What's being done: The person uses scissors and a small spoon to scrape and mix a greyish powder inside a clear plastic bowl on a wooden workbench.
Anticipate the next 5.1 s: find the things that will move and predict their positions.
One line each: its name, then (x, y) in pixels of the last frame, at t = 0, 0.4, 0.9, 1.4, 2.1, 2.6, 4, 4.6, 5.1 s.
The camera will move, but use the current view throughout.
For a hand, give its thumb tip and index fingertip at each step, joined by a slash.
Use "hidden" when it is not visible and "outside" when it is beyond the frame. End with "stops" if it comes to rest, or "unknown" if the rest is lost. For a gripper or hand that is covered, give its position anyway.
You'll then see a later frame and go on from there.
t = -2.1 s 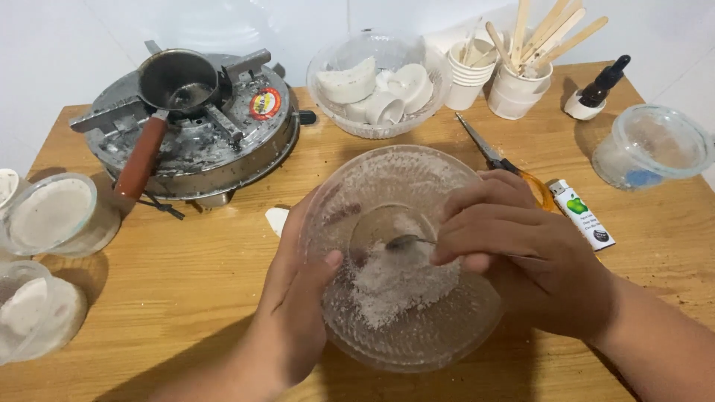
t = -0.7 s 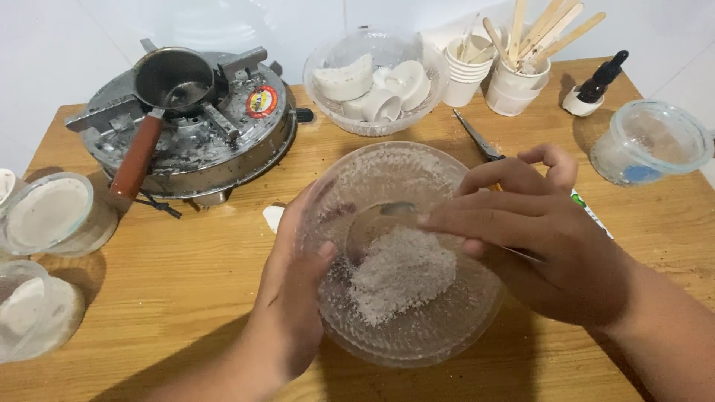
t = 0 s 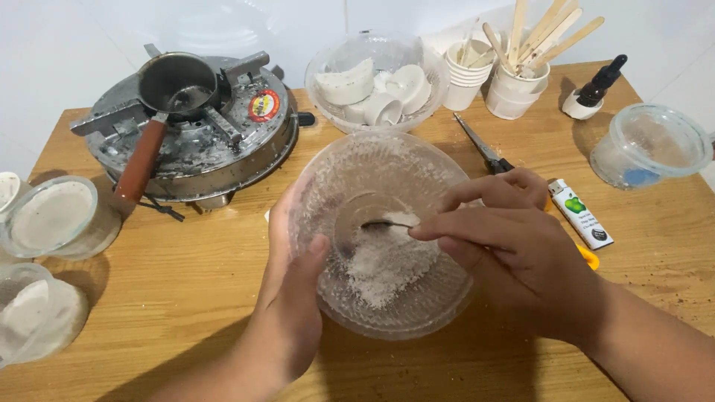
clear plastic bowl of grey powder: (387, 234) (410, 260) (414, 264) (416, 266) (410, 267) (410, 267) (412, 270) (413, 272) (417, 276)
small metal spoon: (407, 227) (388, 250) (383, 265) (391, 263) (375, 267) (391, 273) (384, 242) (380, 253) (385, 239)
left hand: (319, 234)/(312, 173) (302, 240)/(351, 176) (299, 239)/(356, 177) (296, 236)/(352, 176) (293, 245)/(353, 183) (285, 240)/(355, 181) (314, 229)/(356, 182) (304, 243)/(355, 187) (301, 243)/(364, 183)
right hand: (446, 239)/(418, 237) (435, 281)/(404, 266) (418, 287)/(394, 284) (437, 292)/(405, 278) (431, 296)/(393, 283) (435, 301)/(404, 292) (429, 266)/(400, 255) (430, 273)/(397, 266) (432, 260)/(402, 252)

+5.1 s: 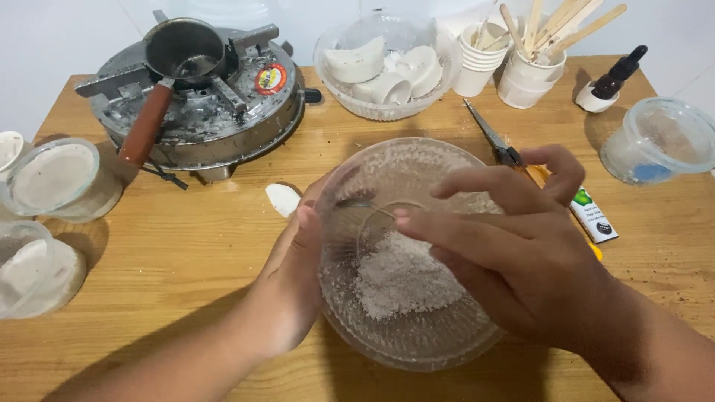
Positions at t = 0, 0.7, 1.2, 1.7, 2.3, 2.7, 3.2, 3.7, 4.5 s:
clear plastic bowl of grey powder: (418, 252) (414, 251) (415, 252) (420, 255) (416, 256) (413, 220) (419, 251) (422, 249) (421, 245)
small metal spoon: (388, 214) (391, 231) (381, 237) (385, 225) (379, 238) (385, 222) (387, 241) (396, 197) (405, 221)
left hand: (302, 207)/(369, 158) (302, 211)/(365, 160) (295, 215)/(357, 165) (300, 218)/(376, 162) (292, 216)/(398, 161) (287, 177)/(377, 135) (305, 191)/(383, 169) (329, 202)/(363, 153) (322, 191)/(374, 152)
right hand: (434, 238)/(404, 228) (434, 258)/(406, 246) (430, 250)/(399, 243) (439, 250)/(403, 241) (425, 263)/(397, 255) (425, 241)/(399, 242) (433, 266)/(396, 258) (448, 226)/(409, 215) (442, 239)/(418, 242)

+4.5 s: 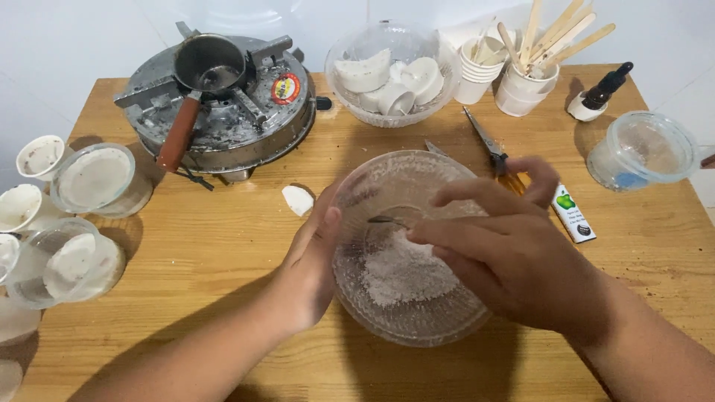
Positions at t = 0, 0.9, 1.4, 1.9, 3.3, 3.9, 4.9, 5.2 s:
clear plastic bowl of grey powder: (417, 248) (416, 257) (421, 258) stops
small metal spoon: (404, 226) (397, 229) (397, 217) (397, 222) (407, 233) (396, 236) (396, 258) (396, 241)
left hand: (337, 204)/(379, 166) (348, 225)/(379, 177) (332, 205)/(380, 171) (330, 211)/(379, 173) (338, 205)/(396, 172) (335, 211)/(382, 174) stops
right hand: (435, 242)/(415, 244) (431, 250)/(407, 239) (432, 243)/(410, 227) (435, 243)/(409, 232) (433, 246)/(416, 249) (429, 256)/(400, 251) (433, 273)/(405, 274) (436, 260)/(400, 250)

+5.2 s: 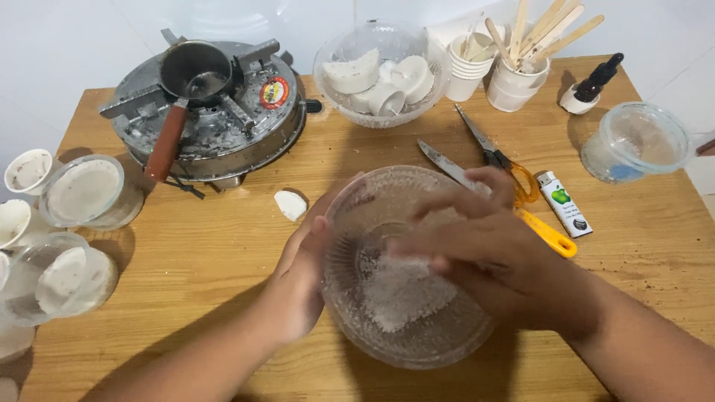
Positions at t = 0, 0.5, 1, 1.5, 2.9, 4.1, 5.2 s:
small metal spoon: (387, 245) (387, 272) (379, 238) (396, 241) (399, 238) (403, 236) (396, 239)
left hand: (321, 217)/(371, 178) (318, 216)/(370, 178) (331, 217)/(369, 179) (329, 219)/(358, 181) (330, 220)/(356, 180) (339, 238)/(366, 178) (318, 216)/(393, 206)
right hand: (428, 263)/(391, 254) (430, 278)/(387, 278) (413, 262)/(380, 240) (430, 256)/(398, 250) (423, 252)/(405, 253) (450, 258)/(409, 242) (441, 253)/(405, 252)

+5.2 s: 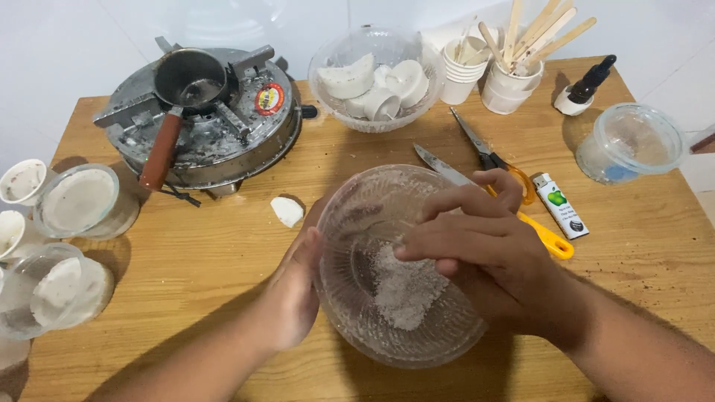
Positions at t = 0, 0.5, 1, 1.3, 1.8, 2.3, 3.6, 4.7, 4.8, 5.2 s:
small metal spoon: (393, 246) (398, 254) (399, 258) (396, 255) (402, 250) (399, 249) (386, 228) (385, 244) (385, 240) (377, 239)
left hand: (314, 224)/(390, 211) (317, 225)/(410, 205) (317, 227)/(391, 198) (319, 230)/(398, 200) (326, 231)/(350, 184) (343, 253)/(363, 184) (318, 234)/(364, 181) (320, 229)/(365, 181) (321, 232)/(365, 181) (318, 229)/(397, 218)
right hand: (438, 260)/(402, 258) (429, 265)/(412, 276) (429, 272)/(412, 282) (436, 273)/(403, 272) (448, 262)/(411, 266) (422, 268)/(404, 265) (424, 247)/(393, 240) (413, 265)/(392, 261) (425, 257)/(391, 256) (413, 260)/(379, 254)

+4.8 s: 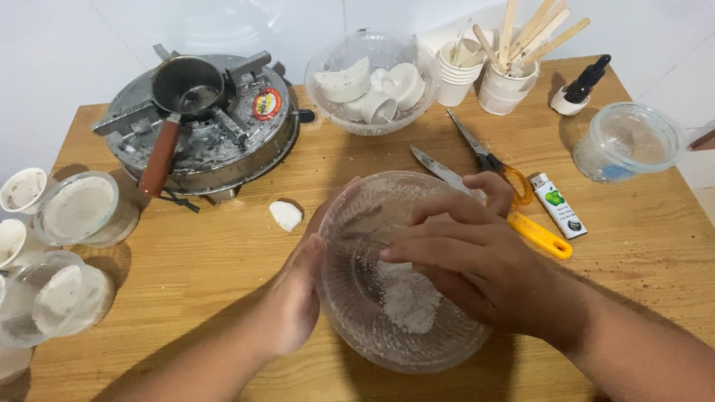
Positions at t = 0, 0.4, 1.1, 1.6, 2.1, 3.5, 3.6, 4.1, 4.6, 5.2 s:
clear plastic bowl of grey powder: (407, 271) (404, 271) (408, 270) (407, 273) (411, 253) (403, 261) stops
small metal spoon: (381, 242) (373, 242) (392, 262) (393, 267) (452, 240) (385, 240) (382, 241) (384, 255) (396, 260) (394, 259)
left hand: (317, 236)/(360, 184) (314, 233)/(393, 221) (320, 236)/(369, 184) (320, 238)/(368, 182) (350, 276)/(335, 176) (328, 231)/(378, 190) (326, 228)/(370, 195) (326, 230)/(387, 241) (328, 229)/(386, 193) (327, 227)/(369, 193)
right hand: (421, 258)/(387, 258) (409, 262)/(375, 257) (408, 276)/(398, 287) (416, 278)/(398, 292) (461, 234)/(425, 230) (434, 259)/(395, 245) (426, 263)/(390, 248) (431, 280)/(391, 268) (432, 278)/(408, 276) (425, 275)/(408, 279)

